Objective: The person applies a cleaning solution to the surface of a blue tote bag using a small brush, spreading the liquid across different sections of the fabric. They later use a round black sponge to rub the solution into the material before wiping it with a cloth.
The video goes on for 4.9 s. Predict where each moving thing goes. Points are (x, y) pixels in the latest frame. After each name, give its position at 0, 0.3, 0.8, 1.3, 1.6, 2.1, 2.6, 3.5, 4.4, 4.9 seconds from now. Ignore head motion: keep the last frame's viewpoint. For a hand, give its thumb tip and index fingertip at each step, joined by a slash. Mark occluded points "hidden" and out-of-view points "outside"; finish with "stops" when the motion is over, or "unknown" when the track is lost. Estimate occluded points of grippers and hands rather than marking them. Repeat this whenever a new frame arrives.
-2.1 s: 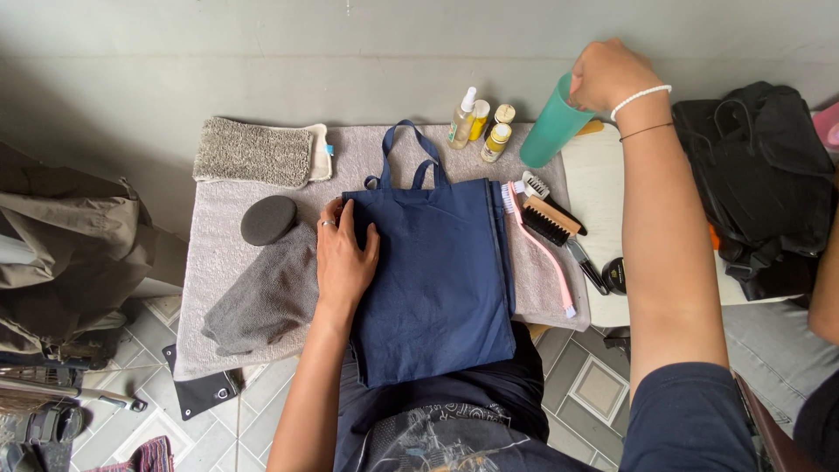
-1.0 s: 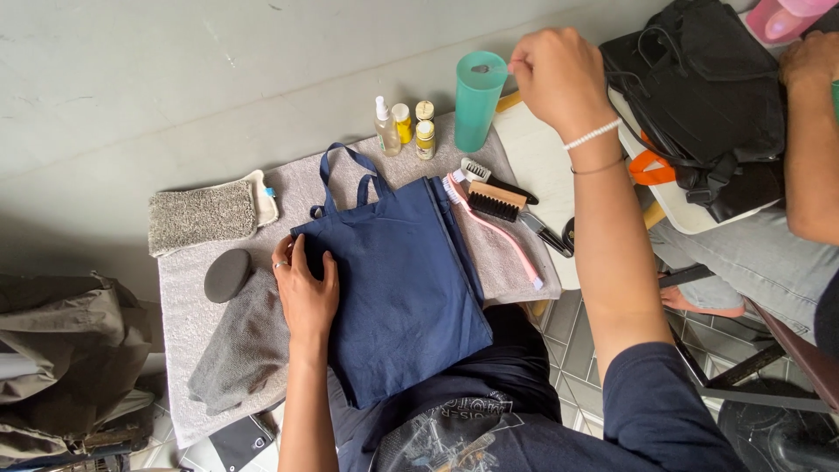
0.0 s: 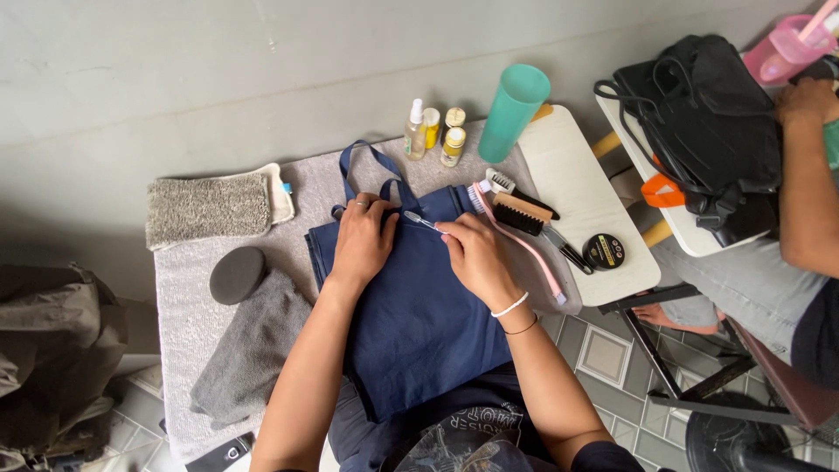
small toothbrush with gray bristles: (437, 228) (440, 215) (446, 225) (467, 211) (466, 219) (476, 214) (466, 232) (464, 238) (457, 227) (447, 252)
right hand: (444, 234)/(436, 227) (450, 222)/(441, 214) (454, 229)/(444, 222) (473, 216)/(465, 207) (468, 227)/(459, 217) (482, 219)/(474, 210) (474, 239)/(465, 231) (469, 245)/(458, 237) (465, 232)/(456, 223) (455, 259)/(443, 252)

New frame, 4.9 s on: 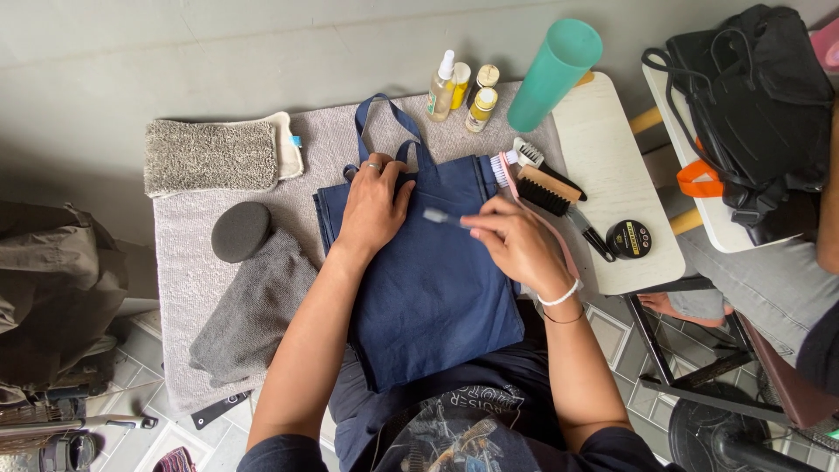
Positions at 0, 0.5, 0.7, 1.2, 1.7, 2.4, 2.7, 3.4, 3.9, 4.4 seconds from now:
small toothbrush with gray bristles: (467, 223) (476, 234) (477, 233) (661, 39) (588, 107) (502, 186) (511, 182) (498, 180) (499, 209) (481, 203)
right hand: (474, 231)/(462, 222) (485, 238)/(471, 231) (486, 240)/(474, 233) (685, 39)/(664, 46) (595, 25)/(570, 53) (518, 190)/(511, 193) (524, 185)/(517, 187) (513, 183)/(511, 189) (514, 207)/(510, 210) (494, 202)/(490, 206)

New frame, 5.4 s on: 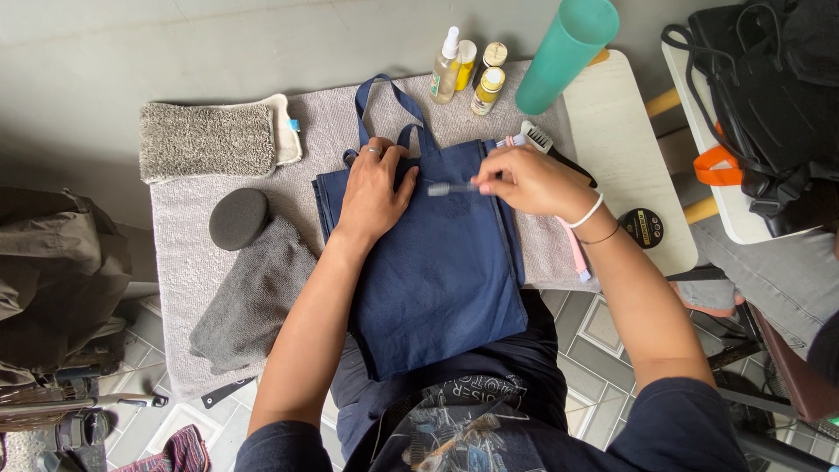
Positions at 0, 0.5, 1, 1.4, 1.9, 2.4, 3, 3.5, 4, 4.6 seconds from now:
small toothbrush with gray bristles: (472, 186) (501, 217) (624, 2) (608, 34) (587, 77) (523, 203) (517, 215) (498, 208) (487, 227) (468, 212)
right hand: (484, 186)/(483, 193) (517, 219)/(513, 216) outside (604, 19)/(604, 21) (607, 74)/(600, 74) (536, 205)/(529, 210) (535, 217)/(535, 221) (510, 210)/(508, 209) (495, 225)/(491, 228) (475, 218)/(476, 226)

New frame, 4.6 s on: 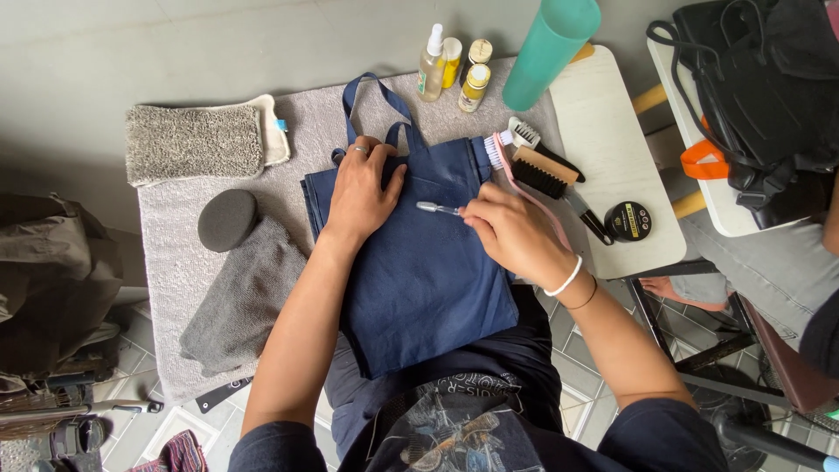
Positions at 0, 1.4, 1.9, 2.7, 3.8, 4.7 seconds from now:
small toothbrush with gray bristles: (460, 212) (478, 217) (480, 228) (478, 211) (445, 144) (421, 141)
round black sponge: (228, 220) (228, 220) (228, 220) (435, 179) (431, 182) (438, 213)
left hand: (401, 167)/(394, 157) (403, 165)/(394, 157) (354, 160)/(342, 130) (441, 190)/(436, 176) (438, 208)/(449, 179) (451, 239)/(460, 221)
right hand: (467, 219)/(468, 226) (486, 233)/(480, 230) (485, 234)/(480, 228) (468, 231)/(485, 223) (450, 153)/(445, 163) (442, 135)/(440, 149)

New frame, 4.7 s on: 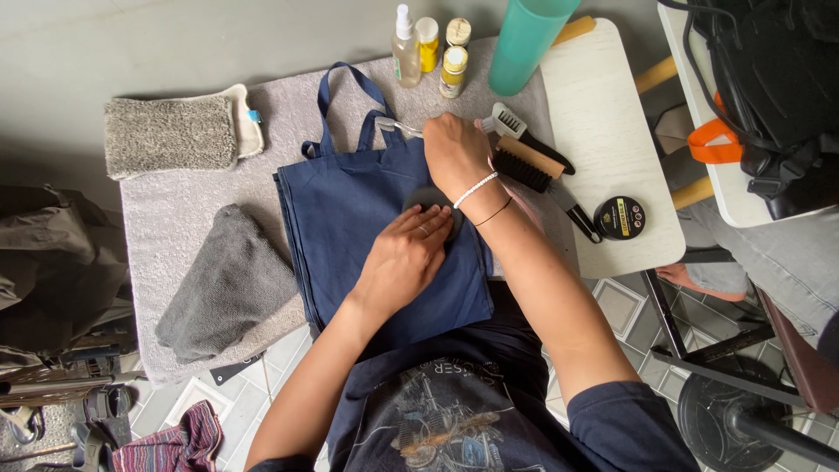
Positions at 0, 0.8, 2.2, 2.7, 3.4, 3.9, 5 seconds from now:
small toothbrush with gray bristles: (418, 132) (421, 123) (403, 125) (403, 140) (447, 190) stops
round black sponge: (431, 214) (389, 171) (377, 227) (384, 219) (394, 210) (394, 176) (369, 212)
left hand: (444, 243)/(455, 222) (404, 191)/(410, 164) (392, 253)/(398, 229) (394, 245)/(403, 219) (416, 231)/(418, 208) (396, 201)/(404, 175) (358, 212)/(361, 187)
right hand: (439, 126)/(439, 141) (442, 126)/(437, 134) (424, 127)/(424, 143) (426, 133)/(425, 145) (450, 205)/(448, 191) stops

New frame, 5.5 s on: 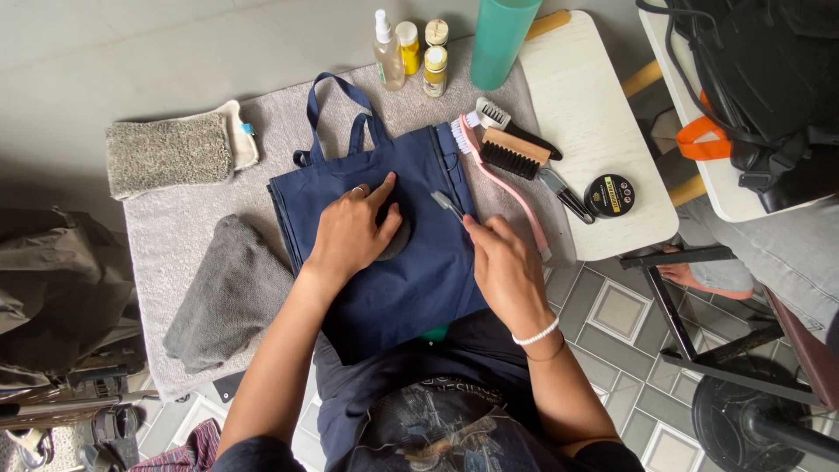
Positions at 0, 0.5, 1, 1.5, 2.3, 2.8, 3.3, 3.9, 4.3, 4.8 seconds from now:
small toothbrush with gray bristles: (464, 220) (475, 260) (469, 256) (480, 250) (420, 286) (432, 278) (483, 267) (507, 282) (505, 288) (662, 291)
round black sponge: (387, 232) (383, 230) (376, 219) (377, 217) (377, 217) (378, 214) (377, 216) (401, 200) (389, 177) (257, 221)
blue tote bag: (380, 241) (380, 241) (380, 241) (380, 241) (380, 241) (380, 241) (380, 241) (388, 244) (392, 240) (406, 208)
left hand: (395, 207)/(391, 182) (393, 205)/(396, 180) (378, 190)/(386, 179) (377, 186)/(385, 179) (376, 187)/(383, 180) (375, 186)/(384, 179) (378, 185)/(386, 184) (419, 160)/(432, 120) (419, 138)/(426, 116) (258, 121)/(230, 98)
right hand: (473, 236)/(461, 221) (487, 281)/(476, 262) (480, 278)/(467, 262) (493, 271)/(478, 258) (436, 304)/(415, 294) (447, 299)/(428, 287) (495, 286)/(479, 273) (482, 303)/(506, 304) (482, 305)/(503, 311) (547, 321)/(604, 289)

